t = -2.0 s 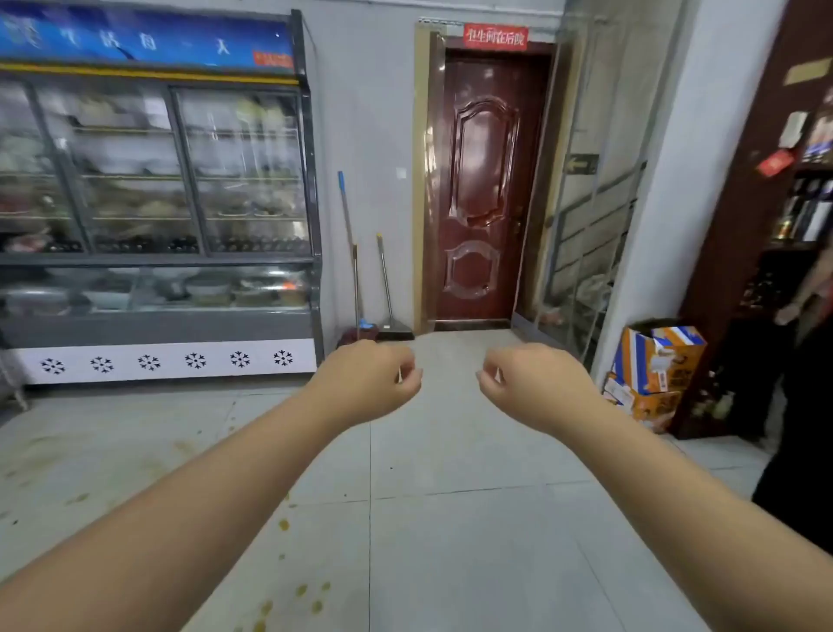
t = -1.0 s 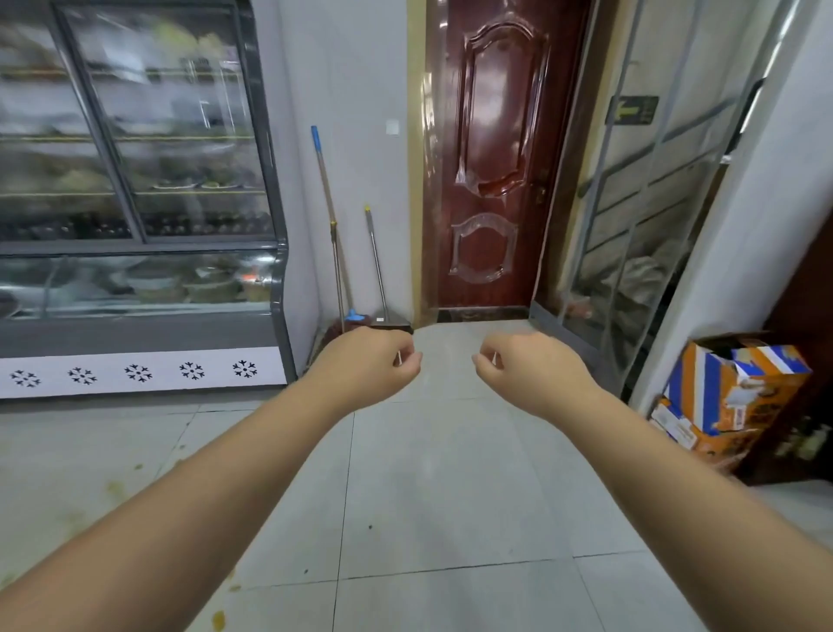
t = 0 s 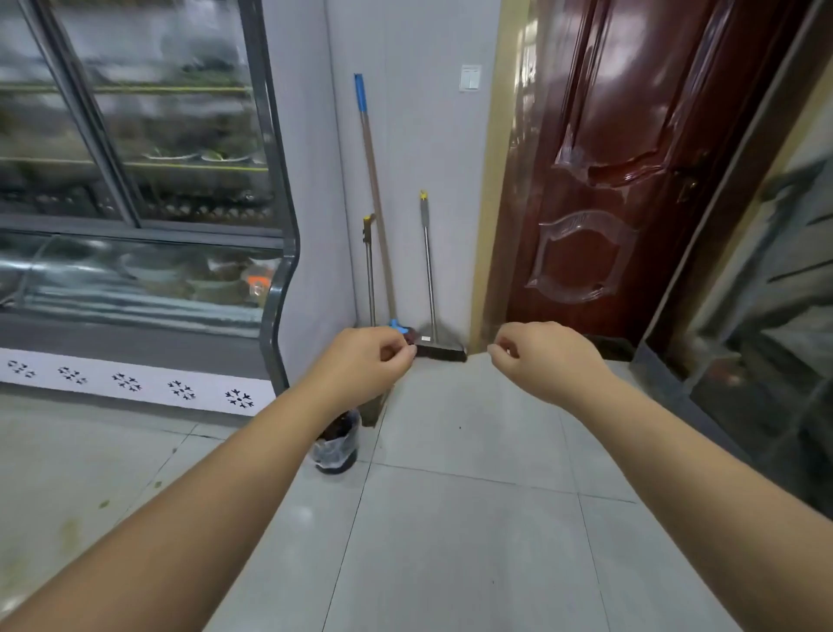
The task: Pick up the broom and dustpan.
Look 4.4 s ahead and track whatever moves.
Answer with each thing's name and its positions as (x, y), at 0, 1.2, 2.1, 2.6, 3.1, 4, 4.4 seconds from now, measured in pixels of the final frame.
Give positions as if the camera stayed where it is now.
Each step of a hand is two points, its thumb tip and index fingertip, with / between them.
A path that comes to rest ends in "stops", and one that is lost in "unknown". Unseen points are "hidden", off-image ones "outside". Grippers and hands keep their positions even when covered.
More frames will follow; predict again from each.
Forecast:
left hand: (410, 344)/(403, 365) (451, 209)/(452, 216) (424, 205)/(431, 207) (411, 208)/(420, 212) (401, 216)/(409, 217) (439, 219)/(451, 220) (454, 242)/(466, 245)
right hand: (490, 337)/(502, 349) (473, 212)/(479, 215) (439, 207)/(446, 208) (418, 216)/(427, 228) (415, 225)/(421, 225) (434, 200)/(441, 205) (449, 202)/(453, 212)

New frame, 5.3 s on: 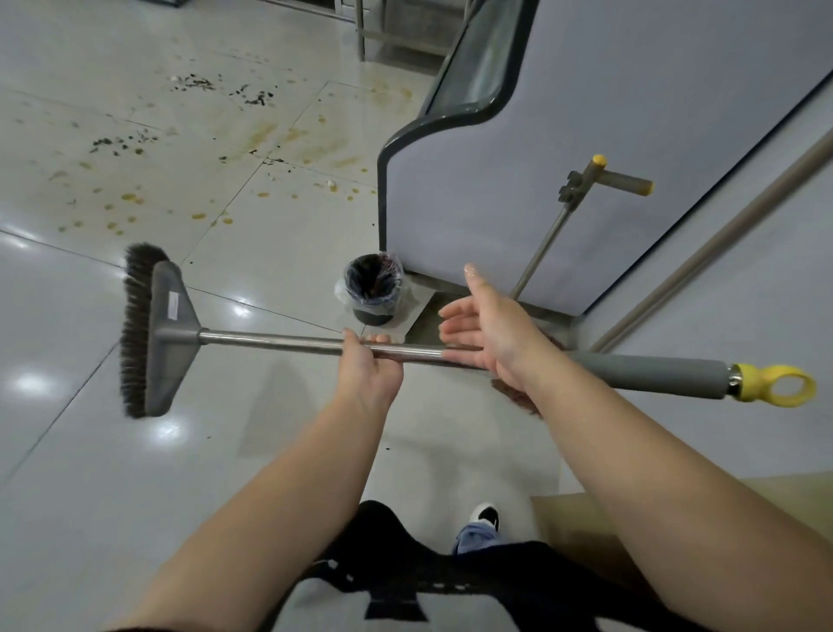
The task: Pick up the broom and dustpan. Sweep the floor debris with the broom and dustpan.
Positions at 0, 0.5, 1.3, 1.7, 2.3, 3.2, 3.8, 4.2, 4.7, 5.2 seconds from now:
grey broom with yellow loop: (404, 352) (448, 377) (548, 306) (585, 266) (616, 248) (619, 224) (570, 212) (503, 241) (416, 289) (402, 295)
long-handled grey dustpan: (514, 302) (514, 302) (514, 302) (514, 302) (498, 305) (506, 314) (487, 347) (409, 403) (335, 468) (325, 476)
left hand: (349, 327)/(364, 337) (404, 338)/(429, 344) (515, 266)/(525, 295) (564, 199)/(572, 216) (605, 167)/(595, 162) (598, 152)/(574, 159) (524, 156)/(504, 175) (398, 222)/(381, 251) (233, 333)/(209, 351) (211, 338)/(176, 337)
right hand: (457, 269)/(435, 322) (467, 342)/(503, 405) (605, 274)/(645, 287) (626, 221)/(662, 234) (673, 206)/(709, 205) (673, 185)/(699, 178) (604, 170)/(646, 161) (528, 192)/(564, 170) (404, 265)/(446, 250) (386, 262)/(420, 250)

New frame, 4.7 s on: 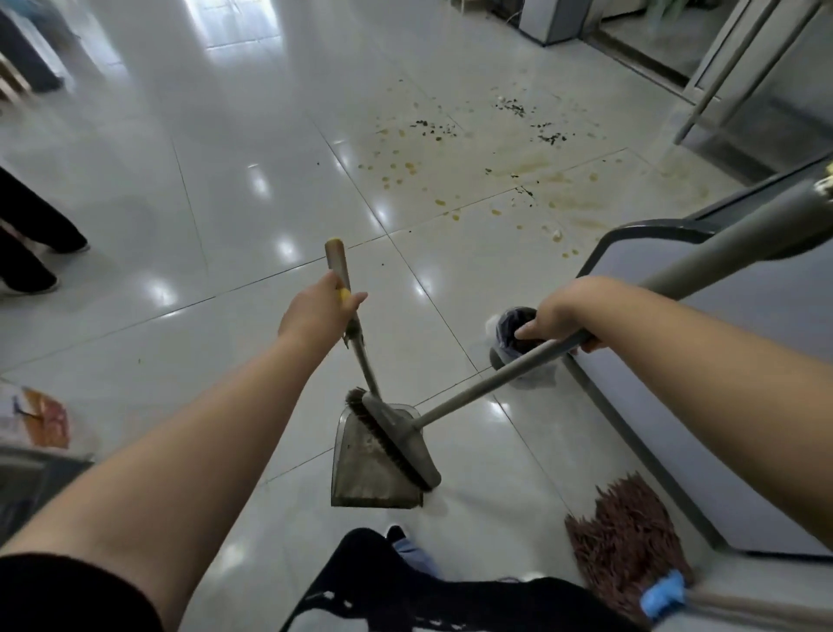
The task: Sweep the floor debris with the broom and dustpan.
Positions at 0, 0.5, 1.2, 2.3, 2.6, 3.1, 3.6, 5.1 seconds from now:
grey broom with yellow loop: (527, 364) (502, 355) (536, 361) (490, 406) (501, 358) (468, 267) (448, 213) (532, 148)
long-handled grey dustpan: (371, 450) (347, 442) (375, 398) (418, 384) (428, 337) (398, 235) (369, 178) (484, 72)
left hand: (361, 291)/(340, 292) (347, 284)/(332, 269) (351, 279)/(323, 288) (402, 315)/(390, 335) (416, 264)/(405, 282) (368, 172)/(365, 199) (347, 119)/(346, 141) (499, 51)/(483, 51)
right hand: (519, 332)/(567, 347) (506, 319)/(542, 330) (566, 370)/(597, 389) (508, 427)/(519, 438) (518, 376)/(527, 394) (481, 283)/(489, 293) (462, 230)/(465, 234) (529, 167)/(525, 150)

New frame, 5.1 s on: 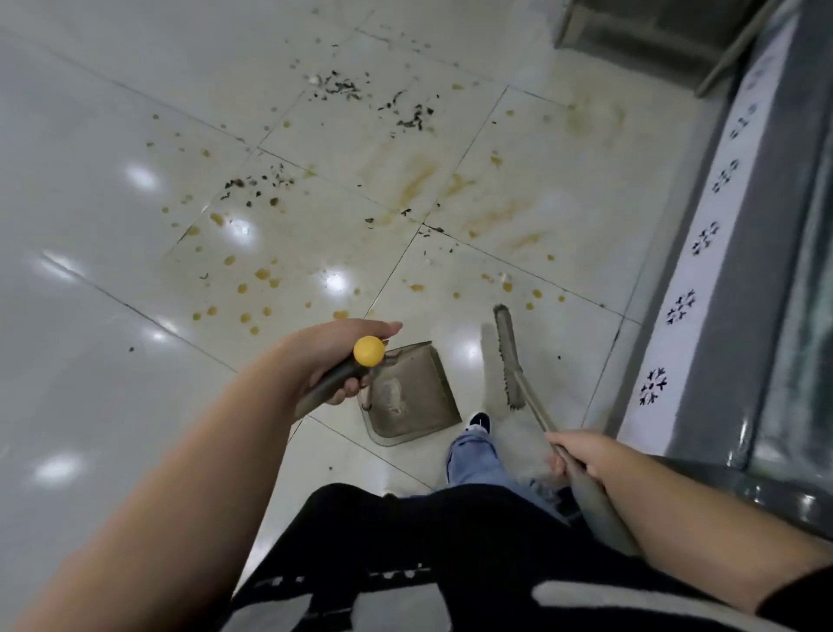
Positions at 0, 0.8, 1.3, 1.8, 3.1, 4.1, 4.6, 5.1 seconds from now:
grey broom with yellow loop: (538, 410) (616, 350) (601, 352) (539, 314) (568, 274) (517, 141) (443, 203) (312, 343)
long-handled grey dustpan: (401, 394) (550, 276) (531, 285) (464, 268) (435, 245) (497, 159) (411, 232) (270, 486)
left hand: (404, 329)/(375, 360) (568, 228)/(544, 246) (523, 254)/(501, 287) (473, 230)/(455, 260) (498, 164)/(460, 201) (494, 85)/(482, 154) (374, 155)/(372, 216) (162, 390)/(186, 462)
right hand: (548, 443)/(552, 469) (603, 357)/(605, 351) (596, 350)/(592, 346) (548, 323)/(546, 327) (584, 278)/(584, 282) (538, 144)/(550, 141) (464, 207)/(474, 199) (328, 327)/(334, 322)

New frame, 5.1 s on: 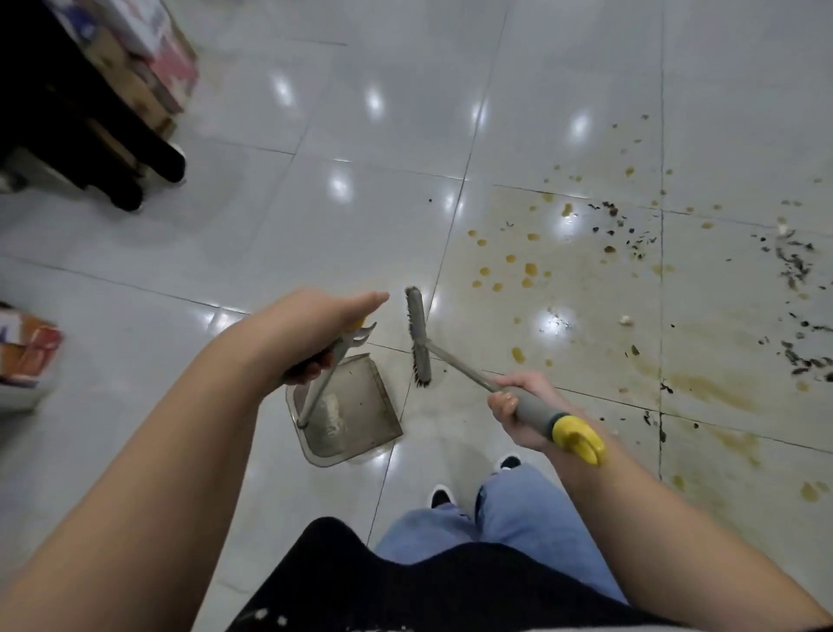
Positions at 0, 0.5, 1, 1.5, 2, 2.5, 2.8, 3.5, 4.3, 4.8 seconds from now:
grey broom with yellow loop: (469, 371) (421, 339) (500, 335) (471, 365) (396, 437) (510, 400) (607, 383) (802, 361) (754, 339) (813, 388)
long-handled grey dustpan: (335, 410) (297, 341) (319, 345) (308, 406) (275, 475) (346, 441) (516, 370) (774, 324) (705, 248) (716, 258)
left hand: (385, 296)/(338, 337) (335, 263)/(308, 299) (371, 267)/(333, 301) (369, 324)/(330, 364) (346, 411)/(314, 425) (414, 358)/(380, 397) (577, 302)/(535, 337) outside/(767, 272) (811, 193)/(733, 224) outside/(788, 219)
right hand: (489, 379)/(496, 386) (446, 339)/(451, 337) (532, 337)/(529, 342) (486, 368)/(487, 370) (419, 426)/(416, 438) (552, 399)/(542, 412) (655, 388)/(636, 404) outside (780, 374)/(766, 372) outside/(820, 429)

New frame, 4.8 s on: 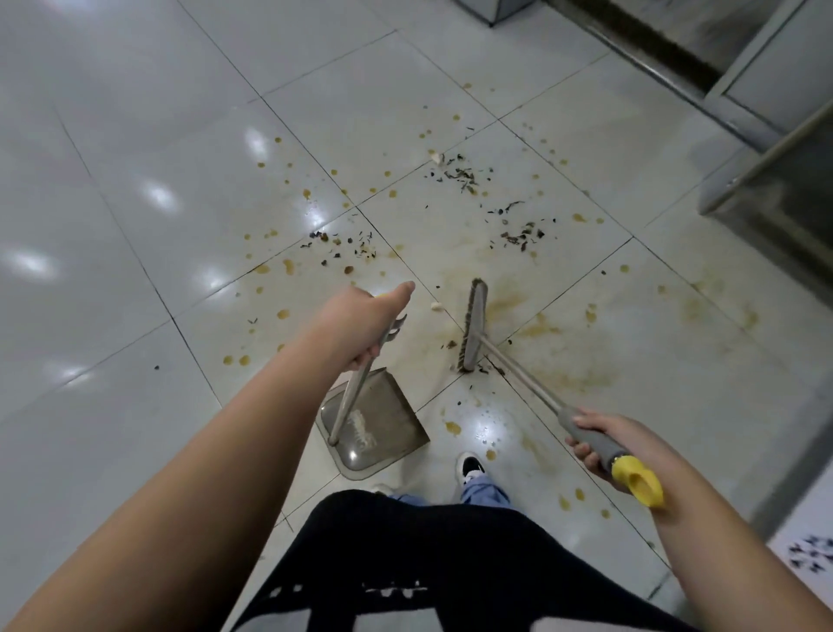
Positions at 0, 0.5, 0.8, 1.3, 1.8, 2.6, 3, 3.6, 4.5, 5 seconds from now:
grey broom with yellow loop: (527, 379) (598, 428) (596, 425) (528, 346) (548, 384) (527, 350) (499, 344) (362, 364) (145, 309) (204, 254)
long-handled grey dustpan: (362, 424) (412, 418) (443, 404) (460, 395) (440, 396) (436, 387) (421, 398) (239, 507) (2, 414) (8, 331)
left hand: (412, 280)/(382, 335) (463, 291)/(426, 341) (499, 313)/(455, 351) (503, 314)/(459, 360) (475, 298)/(438, 344) (471, 296)/(434, 351) (460, 312)/(435, 363) (100, 355)/(144, 415) outside (25, 238)/(8, 289)
right hand: (568, 422)/(555, 407) (582, 452)/(591, 464) (561, 454)/(571, 457) (541, 360)/(552, 363) (545, 399)/(565, 397) (537, 367)/(560, 368) (500, 331)/(517, 327) (399, 388)/(410, 380) (180, 310)/(173, 294) (237, 244)/(232, 234)

